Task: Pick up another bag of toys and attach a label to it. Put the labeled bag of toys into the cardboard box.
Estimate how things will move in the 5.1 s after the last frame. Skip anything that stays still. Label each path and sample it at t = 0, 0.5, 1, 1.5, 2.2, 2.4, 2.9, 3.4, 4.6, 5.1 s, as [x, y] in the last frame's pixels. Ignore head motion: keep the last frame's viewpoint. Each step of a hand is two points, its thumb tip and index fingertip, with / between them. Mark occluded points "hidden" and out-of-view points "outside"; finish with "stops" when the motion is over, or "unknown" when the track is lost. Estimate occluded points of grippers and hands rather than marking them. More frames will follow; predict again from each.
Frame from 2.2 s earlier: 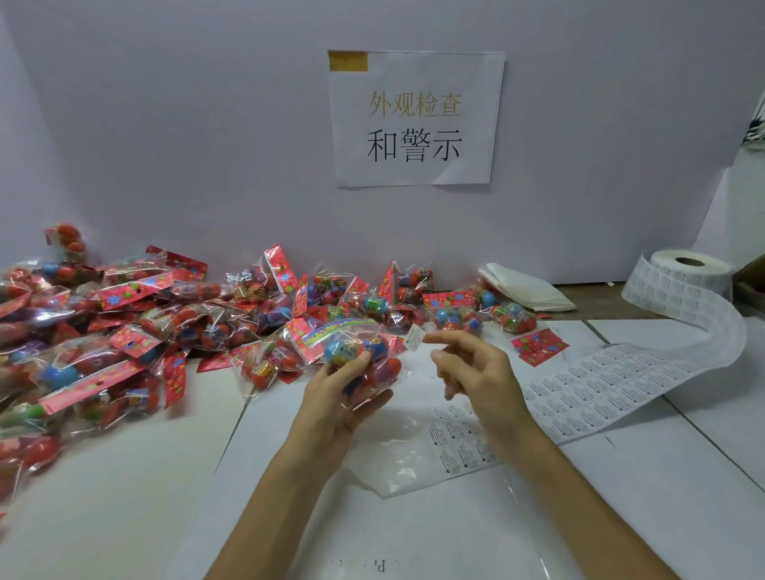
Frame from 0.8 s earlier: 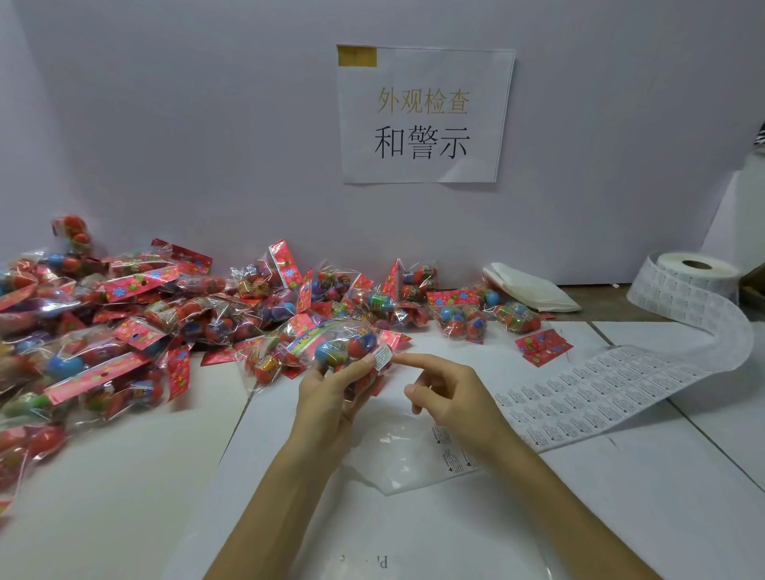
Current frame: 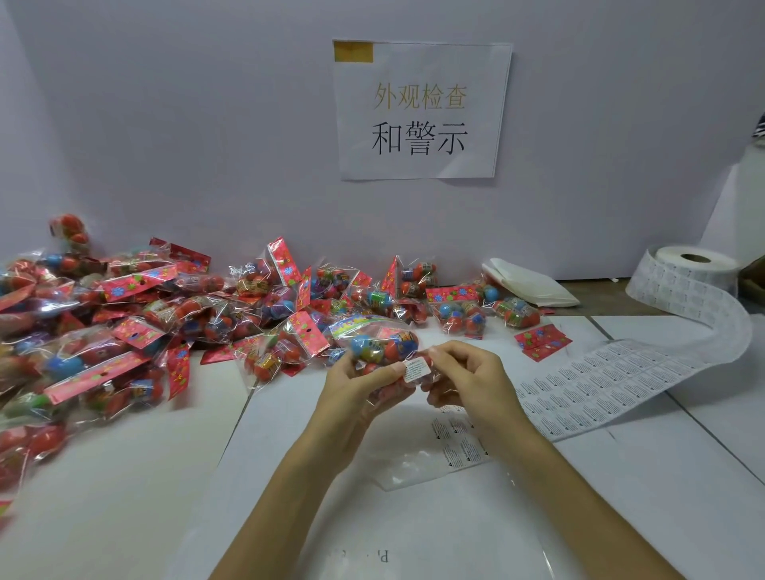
clear bag of toy eggs with rainbow header: [377, 349] [373, 349] [375, 345] [375, 346] [391, 361] [395, 365] [401, 381] [414, 349] hidden hidden
small white warning label: [417, 368] [408, 368] [410, 369] [407, 374] [406, 401] [413, 404] [416, 421] hidden hidden hidden
left hand: [405, 370]/[394, 346] [418, 379]/[402, 346] [402, 359]/[387, 339] [403, 364]/[387, 345] [396, 364]/[393, 346] [400, 348]/[398, 343] [392, 345]/[403, 360] [401, 348]/[438, 381] unknown
right hand: [430, 348]/[418, 360] [414, 359]/[416, 357] [419, 353]/[415, 350] [411, 358]/[413, 365] [411, 352]/[413, 356] [417, 355]/[416, 364] [419, 370]/[421, 380] [436, 353]/[431, 344] unknown

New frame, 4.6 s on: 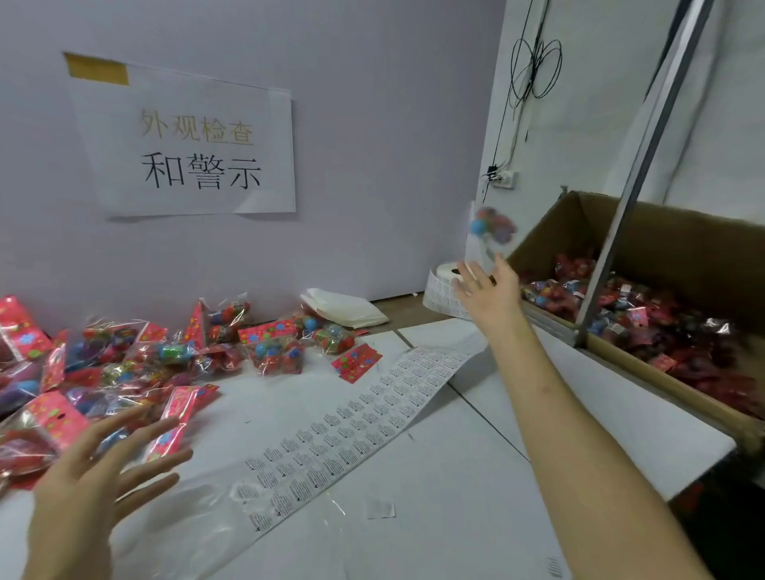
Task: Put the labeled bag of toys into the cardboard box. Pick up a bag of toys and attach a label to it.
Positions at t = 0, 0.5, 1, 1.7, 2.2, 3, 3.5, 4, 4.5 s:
clear bag of toy eggs with red header: [331, 340] [331, 340] [331, 340] [238, 375] [209, 425] [173, 421] [169, 421] [181, 423] [174, 433]

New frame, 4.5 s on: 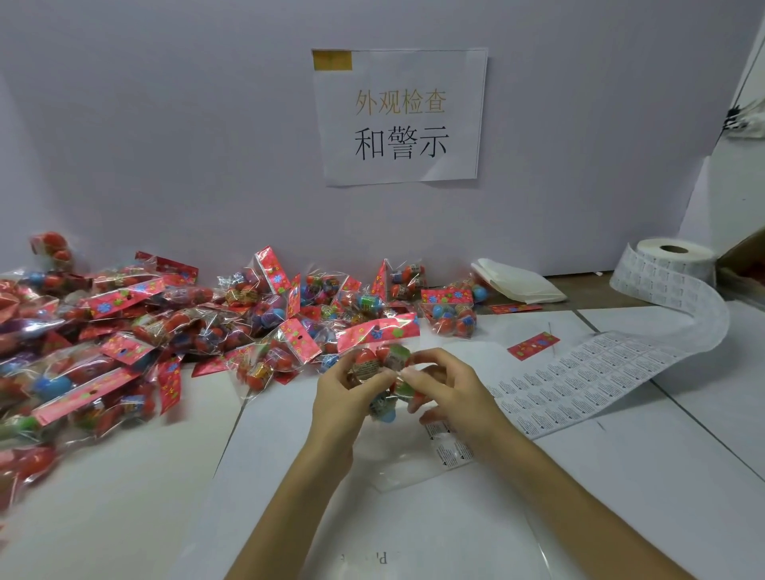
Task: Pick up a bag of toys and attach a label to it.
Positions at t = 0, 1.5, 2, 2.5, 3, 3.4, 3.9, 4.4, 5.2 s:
clear bag of toy eggs with red header: [381, 365] [372, 355] [387, 369] [398, 381] [409, 396] [392, 387] [405, 384] [394, 350] [355, 348]
left hand: [395, 367]/[381, 347] [387, 361]/[382, 356] [398, 383]/[396, 359] [393, 358]/[398, 358] [403, 363]/[416, 373] [375, 361]/[383, 356] [384, 353]/[381, 342] [405, 371]/[384, 349] [357, 357]/[362, 350]
right hand: [401, 368]/[403, 361] [405, 368]/[407, 375] [400, 368]/[401, 374] [408, 356]/[399, 351] [406, 370]/[409, 361] [402, 373]/[401, 367] [421, 376]/[419, 365] [422, 363]/[409, 338] [435, 376]/[426, 373]

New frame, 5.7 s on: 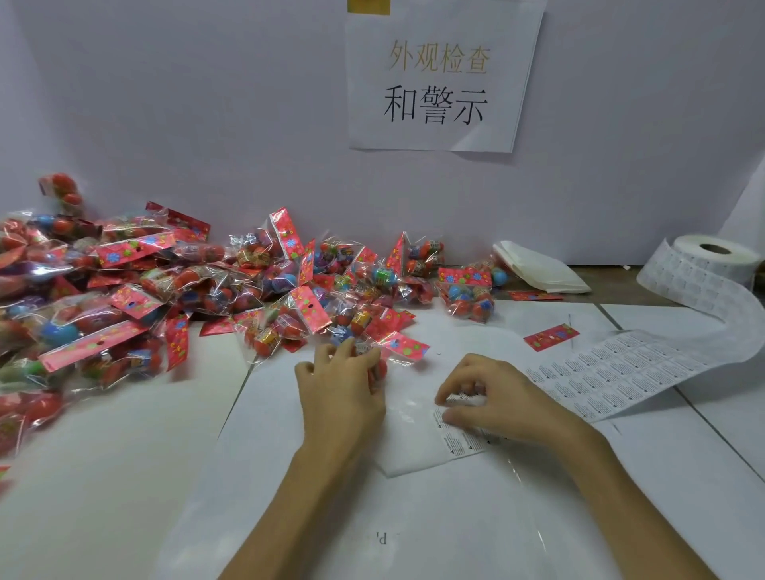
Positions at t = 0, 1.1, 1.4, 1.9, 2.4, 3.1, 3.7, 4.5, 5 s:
clear bag of toy eggs with red header: [380, 356] [374, 349] [374, 349] [374, 349] [374, 349] [374, 349] [373, 358] [371, 311] [332, 305]
small white warning label: hidden [448, 426] [445, 421] [438, 408] [434, 374] [433, 354] [439, 334] [445, 328] [441, 346]
left hand: [379, 372]/[381, 351] [441, 407]/[430, 380] [439, 406]/[447, 382] [402, 396]/[437, 383] [419, 353]/[430, 367] [420, 357]/[431, 349] [342, 348]/[326, 340] [364, 344]/[362, 323] [343, 330]/[347, 325]
right hand: [441, 413]/[438, 403] [436, 410]/[440, 410] [436, 411]/[442, 409] [454, 402]/[440, 400] [444, 370]/[439, 366] [439, 351]/[438, 352] [447, 345]/[446, 339] [458, 343]/[453, 331] [433, 376]/[438, 346]

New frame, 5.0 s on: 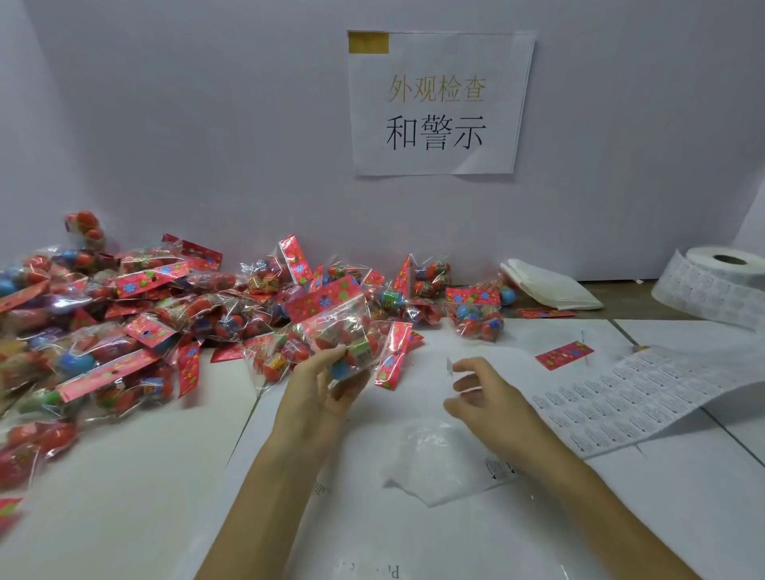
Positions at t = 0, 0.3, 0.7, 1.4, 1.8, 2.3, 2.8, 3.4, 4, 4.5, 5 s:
clear bag of toy eggs with red header: [338, 326] [339, 325] [342, 330] [352, 328] [351, 329] [372, 337] [397, 347] [406, 346] [399, 343] [394, 341] [403, 345]
small white warning label: [449, 366] [444, 368] [430, 337] [391, 354] [394, 354] [411, 368] [421, 385] [430, 373] [423, 381] stops
left hand: [350, 351]/[354, 346] [362, 351]/[355, 349] [365, 351]/[353, 340] [379, 350]/[372, 337] [390, 354]/[369, 334] [406, 370]/[381, 342] [426, 384]/[402, 349] [436, 394]/[393, 330] [427, 376]/[394, 335] [417, 377]/[391, 343] [424, 404]/[398, 345]
right hand: [442, 396]/[447, 366] [440, 397]/[444, 366] [448, 365]/[433, 345] [423, 393]/[391, 360] [418, 393]/[393, 360] [416, 380]/[429, 364] [428, 373]/[433, 372] [436, 363]/[436, 374] [429, 370]/[432, 373] [430, 378]/[427, 362] [428, 369]/[436, 361]

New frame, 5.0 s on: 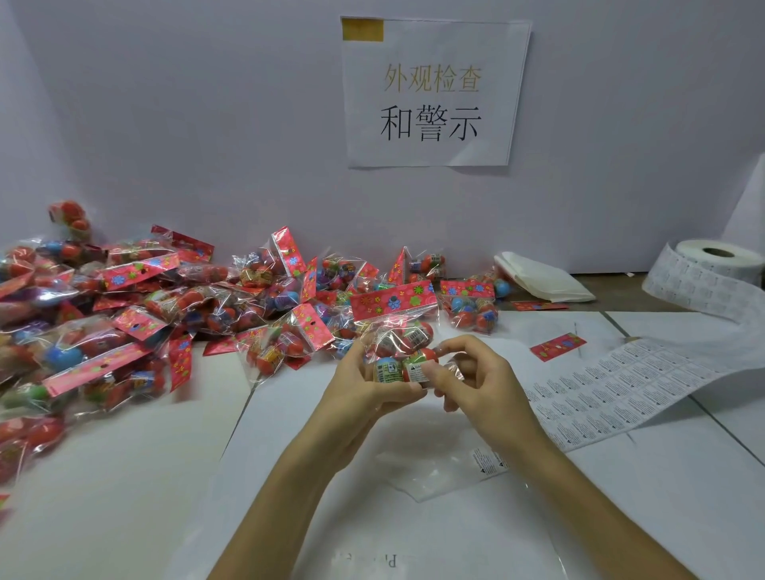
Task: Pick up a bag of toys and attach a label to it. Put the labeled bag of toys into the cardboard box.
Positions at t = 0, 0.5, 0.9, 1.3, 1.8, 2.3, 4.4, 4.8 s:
clear bag of toy eggs with red header: [399, 337] [391, 341] [395, 345] [400, 341] [402, 341] [421, 359] hidden hidden
small white warning label: [417, 372] [412, 381] [413, 386] [423, 375] [419, 382] [428, 409] hidden hidden
left hand: [421, 396]/[393, 337] [410, 370]/[395, 343] [410, 373]/[382, 337] [423, 367]/[390, 333] [419, 369]/[389, 337] [429, 394]/[410, 351] [389, 353]/[400, 355] [388, 362]/[400, 363]
right hand: [424, 361]/[432, 353] [418, 380]/[423, 357] [418, 364]/[426, 354] [429, 355]/[429, 360] [427, 363]/[428, 364] [444, 347]/[443, 354] [623, 292]/[607, 285] [459, 323]/[459, 295]

